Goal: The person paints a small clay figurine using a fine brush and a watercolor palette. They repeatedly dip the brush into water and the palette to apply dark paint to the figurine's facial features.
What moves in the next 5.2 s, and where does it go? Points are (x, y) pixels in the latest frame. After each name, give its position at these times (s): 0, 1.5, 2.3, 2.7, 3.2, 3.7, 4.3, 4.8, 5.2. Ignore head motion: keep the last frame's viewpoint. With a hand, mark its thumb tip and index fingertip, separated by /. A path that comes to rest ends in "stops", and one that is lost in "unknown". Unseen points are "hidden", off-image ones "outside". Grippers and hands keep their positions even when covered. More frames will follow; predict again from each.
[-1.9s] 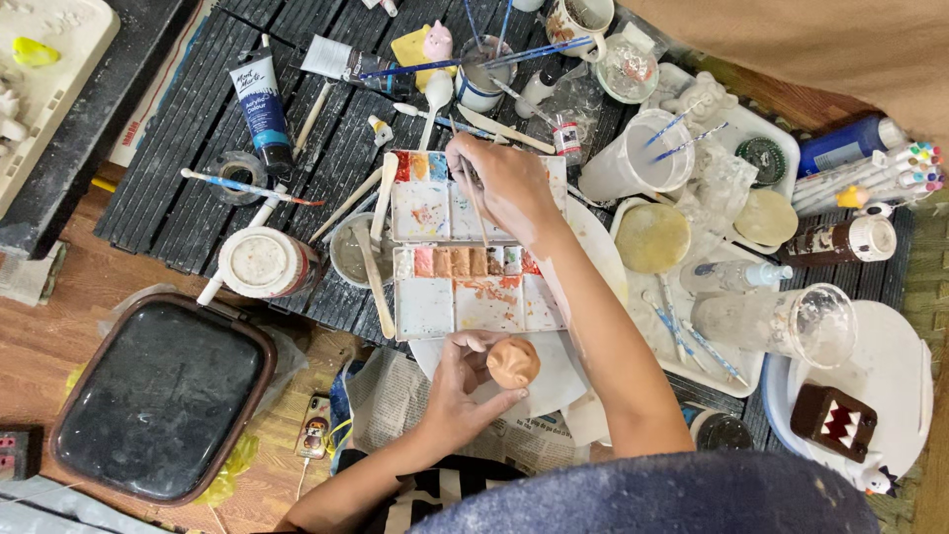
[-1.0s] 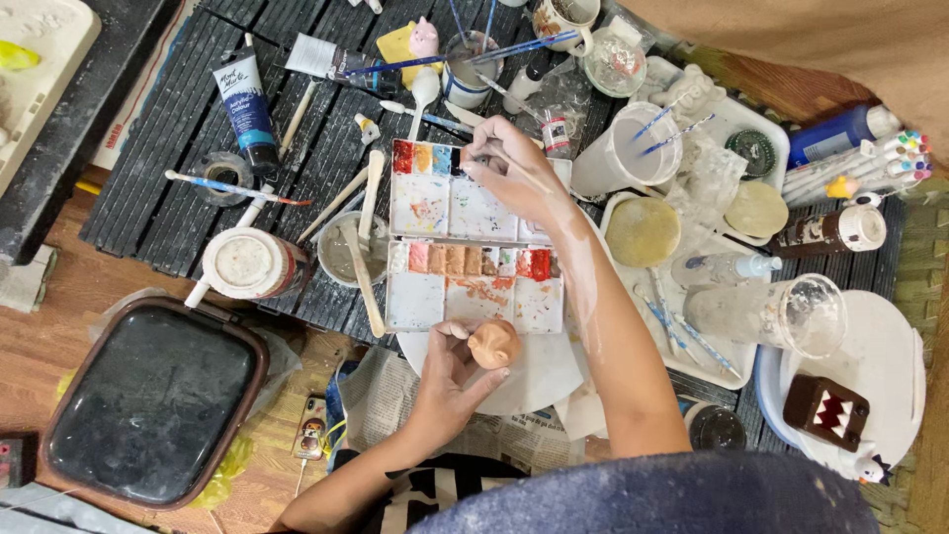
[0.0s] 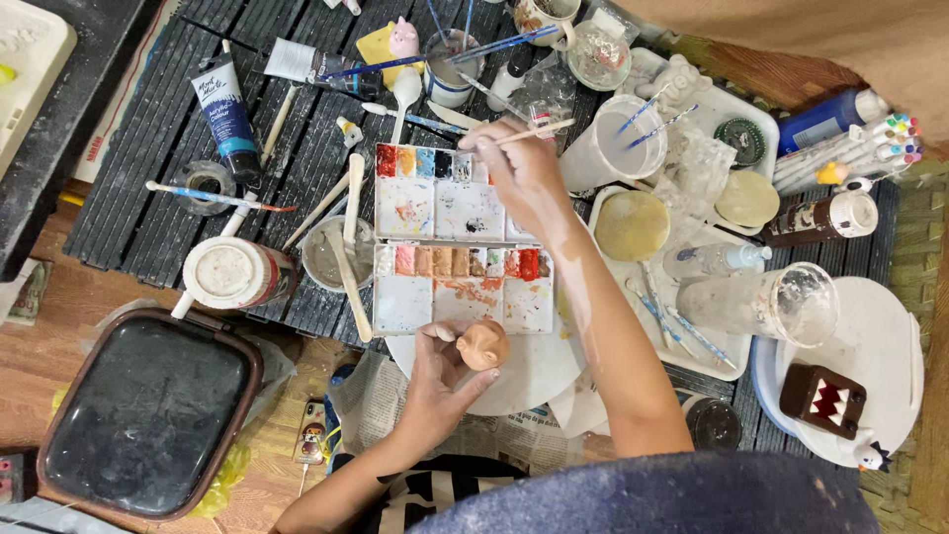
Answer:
fine wooden-handled paintbrush: (516, 136) (484, 134) (648, 301) (594, 377) (584, 399) (590, 386) (573, 336) (571, 339) (581, 391)
right hand: (479, 139)/(466, 142) (462, 145)/(462, 139) (617, 310)/(615, 294) (593, 373)/(580, 370) (546, 388)/(546, 376) (546, 370)/(549, 360) (535, 322)/(543, 325) (551, 326)/(557, 326) (556, 380)/(550, 374)

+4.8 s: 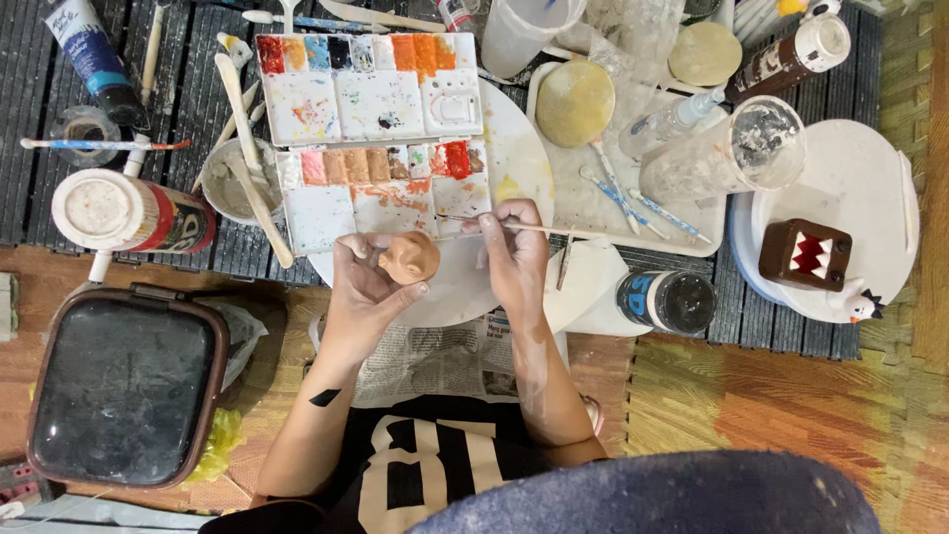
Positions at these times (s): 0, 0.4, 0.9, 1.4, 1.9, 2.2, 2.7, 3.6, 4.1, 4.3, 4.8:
small tan clay figurine: (409, 258) (417, 258) (418, 259) (417, 258) (418, 258) (418, 257) (419, 259) (407, 241) (486, 276) (495, 276) (494, 275)
fine wooden-handled paintbrush: (512, 225) (526, 275) (523, 296) (521, 294) (521, 294) (522, 293) (523, 292) (537, 238) (622, 298) (610, 314) (615, 290)
left hand: (421, 288)/(375, 253) (431, 286)/(379, 252) (435, 283)/(384, 250) (436, 283)/(383, 250) (434, 284)/(383, 247) (435, 283)/(384, 248) (437, 284)/(382, 252) (411, 268)/(386, 221) (456, 270)/(488, 246) (470, 269)/(494, 249) (472, 270)/(494, 248)
right hand: (487, 215)/(494, 214) (496, 268)/(493, 265) (478, 284)/(484, 276) (474, 283)/(480, 276) (474, 282)/(481, 275) (477, 283)/(482, 273) (479, 283)/(486, 275) (522, 237)/(520, 230) (577, 295)/(561, 287) (551, 299)/(550, 294) (549, 287)/(545, 281)

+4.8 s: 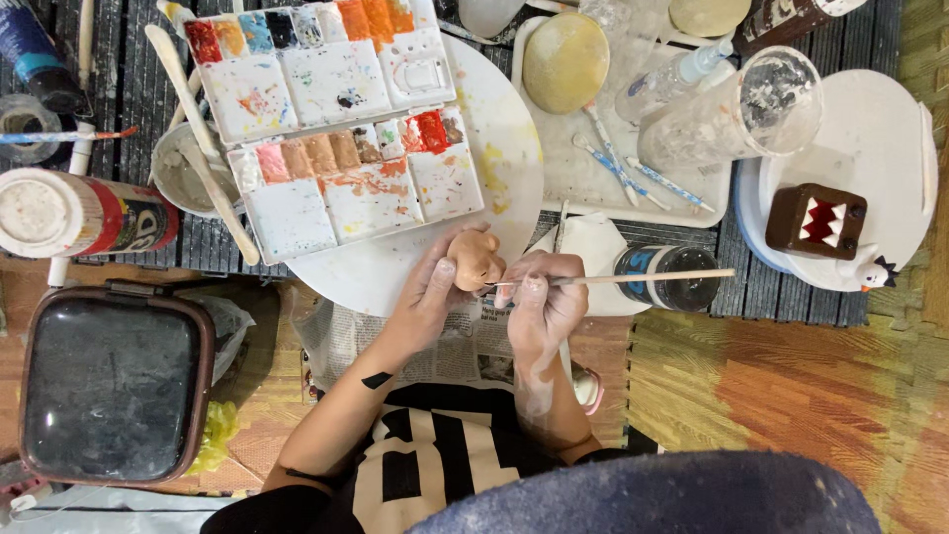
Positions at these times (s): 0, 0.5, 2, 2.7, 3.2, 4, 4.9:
fine wooden-handled paintbrush: (608, 279) (603, 271) (605, 267) (607, 268) (604, 259) (600, 251) (600, 251)
right hand: (532, 278)/(530, 268) (534, 272)/(530, 266) (542, 264)/(534, 265) (554, 265)/(543, 263) (545, 259)/(534, 262) (541, 255)/(531, 261) (541, 253)/(532, 258)

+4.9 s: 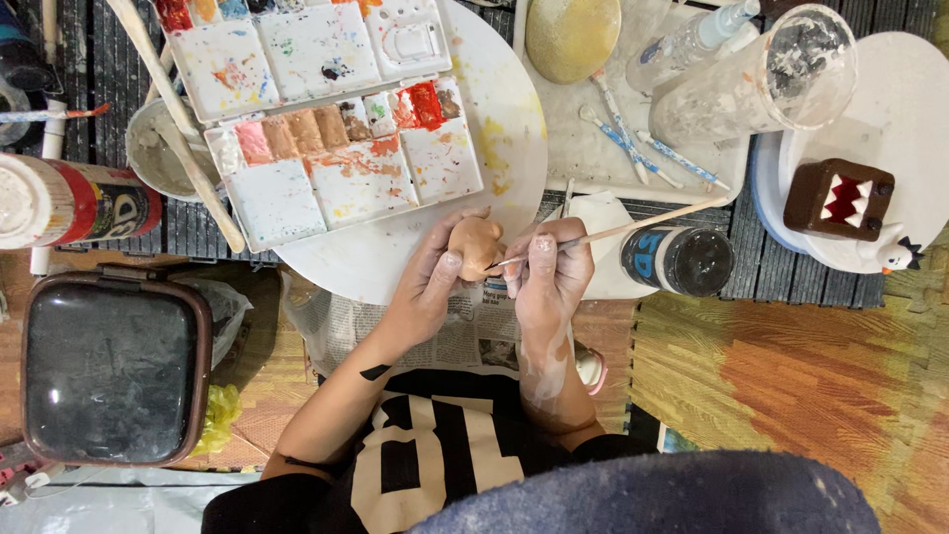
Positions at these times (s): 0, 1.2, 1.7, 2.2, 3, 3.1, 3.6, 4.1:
fine wooden-handled paintbrush: (608, 233) (586, 309) (586, 311) (586, 310) (587, 307) stops
left hand: (454, 250)/(475, 211) (456, 266)/(446, 209) stops
right hand: (545, 235)/(535, 241) (521, 280)/(534, 268) (517, 276)/(529, 264) stops

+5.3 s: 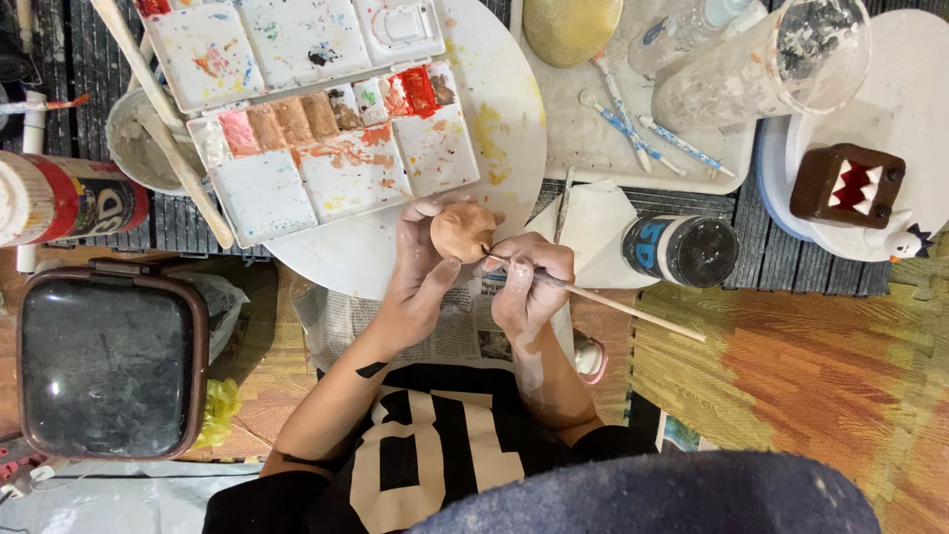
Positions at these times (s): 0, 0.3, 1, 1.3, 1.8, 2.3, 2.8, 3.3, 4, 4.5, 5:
fine wooden-handled paintbrush: (593, 295) (593, 295) (593, 294) (593, 294) (611, 261) (603, 234) stops
left hand: (459, 257)/(442, 206) (457, 259)/(442, 206) (458, 259)/(443, 205) (457, 258)/(442, 204) (454, 254)/(447, 195) (436, 249)/(460, 201) stops
right hand: (517, 265)/(522, 254) (517, 265)/(522, 252) (517, 263)/(520, 253) (516, 261)/(519, 251) (563, 246)/(558, 233) (525, 250)/(525, 242) (510, 250)/(514, 249) (511, 248)/(514, 244) (516, 243)/(517, 240) stops

